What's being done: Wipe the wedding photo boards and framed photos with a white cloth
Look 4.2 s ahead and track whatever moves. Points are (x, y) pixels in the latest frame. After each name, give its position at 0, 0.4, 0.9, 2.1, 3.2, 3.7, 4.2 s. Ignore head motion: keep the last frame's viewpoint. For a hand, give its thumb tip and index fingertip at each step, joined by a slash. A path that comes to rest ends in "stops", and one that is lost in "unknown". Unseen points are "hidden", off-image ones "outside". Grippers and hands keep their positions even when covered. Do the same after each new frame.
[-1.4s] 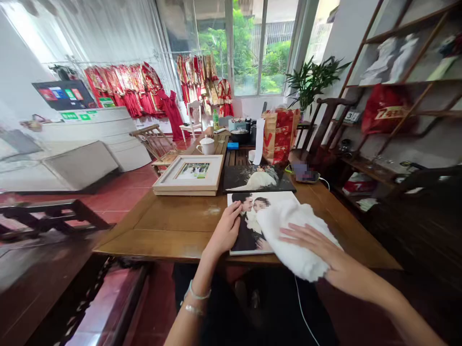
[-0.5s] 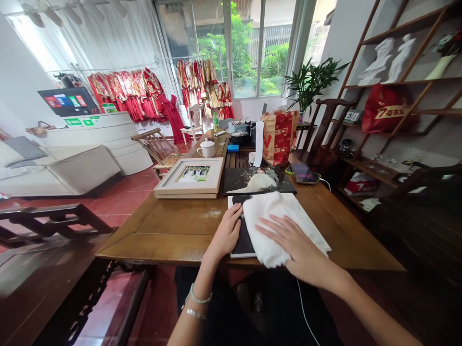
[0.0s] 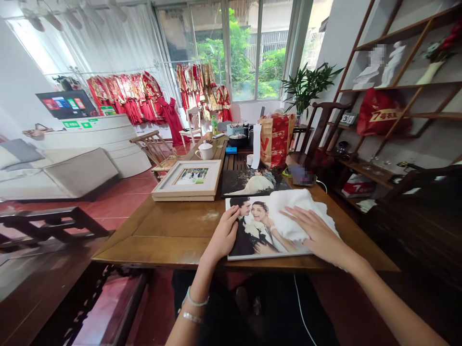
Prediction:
white cloth: (300, 216) (262, 190) (265, 195) (291, 199) (265, 211) (319, 246) (302, 209)
right hand: (308, 239)/(280, 215) (258, 201)/(248, 198) (267, 212)/(253, 198) (286, 214)/(272, 197) (261, 235)/(242, 211) (346, 273)/(323, 251) (311, 226)/(293, 209)

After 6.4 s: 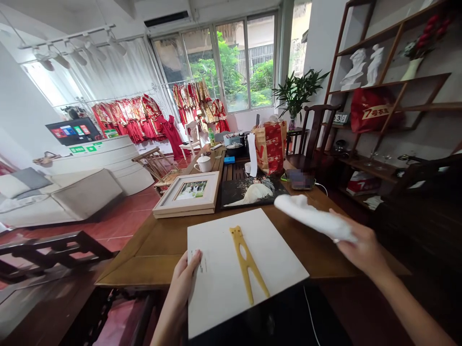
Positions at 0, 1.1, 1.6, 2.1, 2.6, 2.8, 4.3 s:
white cloth: (314, 217) (311, 228) (317, 229) (361, 227) (300, 213) (300, 226) (281, 211)
wedding photo board with white back and yellow stand: (242, 265) (269, 236) stops
left hand: (206, 250)/(205, 247) (240, 234)/(227, 220) (242, 233)/(233, 228) (243, 234)/(243, 219) stops
right hand: (327, 230)/(320, 216) (327, 216)/(303, 217) (327, 221)/(316, 218) (355, 241)/(350, 217) (297, 232)/(273, 211) (304, 251)/(272, 226) (275, 229)/(258, 210)

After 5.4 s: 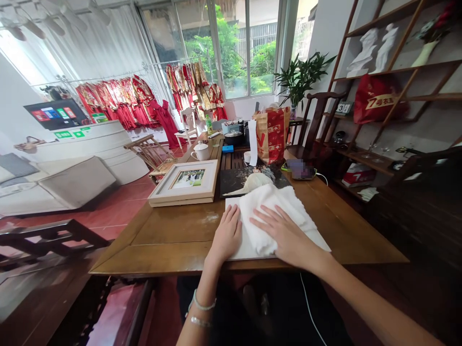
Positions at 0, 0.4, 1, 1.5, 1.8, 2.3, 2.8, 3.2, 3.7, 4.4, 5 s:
white cloth: (274, 216) (303, 233) (281, 231) (276, 225) (281, 250) (246, 200) (299, 195) (288, 221) (304, 208) (327, 261) (290, 210)
right hand: (281, 245)/(250, 222) (318, 259)/(286, 232) (274, 265)/(246, 235) (263, 250)/(246, 224) (275, 278)/(246, 245) (241, 211)/(229, 208) (293, 209)/(278, 193) (297, 248)/(264, 221) (305, 227)/(288, 205) (339, 280)/(302, 255) (290, 232)/(264, 208)

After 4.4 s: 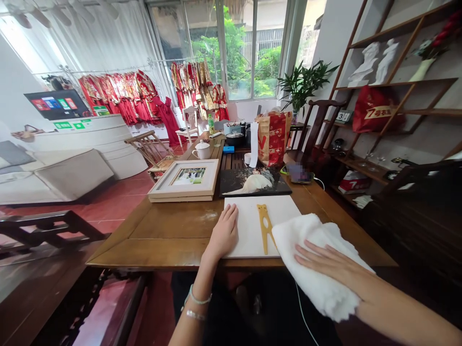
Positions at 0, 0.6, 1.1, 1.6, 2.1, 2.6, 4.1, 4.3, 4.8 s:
white cloth: (321, 261) (288, 212) (304, 238) (274, 204) (286, 239) (269, 224) (273, 198) (301, 199) (294, 202)
right hand: (332, 280)/(298, 255) (287, 233)/(263, 209) (309, 260)/(277, 226) (269, 225)/(251, 205) (304, 270)/(262, 235) (259, 251)/(242, 222) (273, 214)/(258, 197) (296, 214)/(283, 196) (293, 223)/(269, 202)

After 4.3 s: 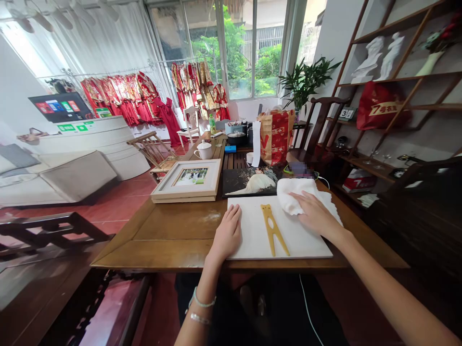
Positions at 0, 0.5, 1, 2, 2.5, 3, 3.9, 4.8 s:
white cloth: (305, 199) (298, 202) (323, 242) (318, 242) (294, 192) (316, 249) (293, 256) (281, 222)
right hand: (301, 214)/(286, 195) (297, 224)/(273, 202) (332, 271)/(292, 235) (335, 268)/(291, 236) (287, 207)/(273, 189) (332, 279)/(283, 241) (321, 290)/(266, 257) (278, 243)/(252, 220)

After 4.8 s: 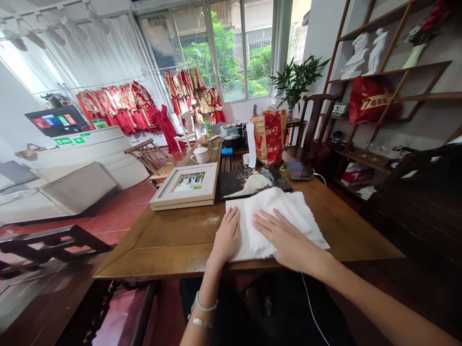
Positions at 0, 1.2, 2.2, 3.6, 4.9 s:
white cloth: (278, 221) (276, 255) (264, 198) (300, 196) (299, 210)
right hand: (276, 242)/(250, 221) (276, 287)/(243, 255) (266, 215)/(252, 205) (292, 210)/(278, 193) (305, 233)/(275, 212)

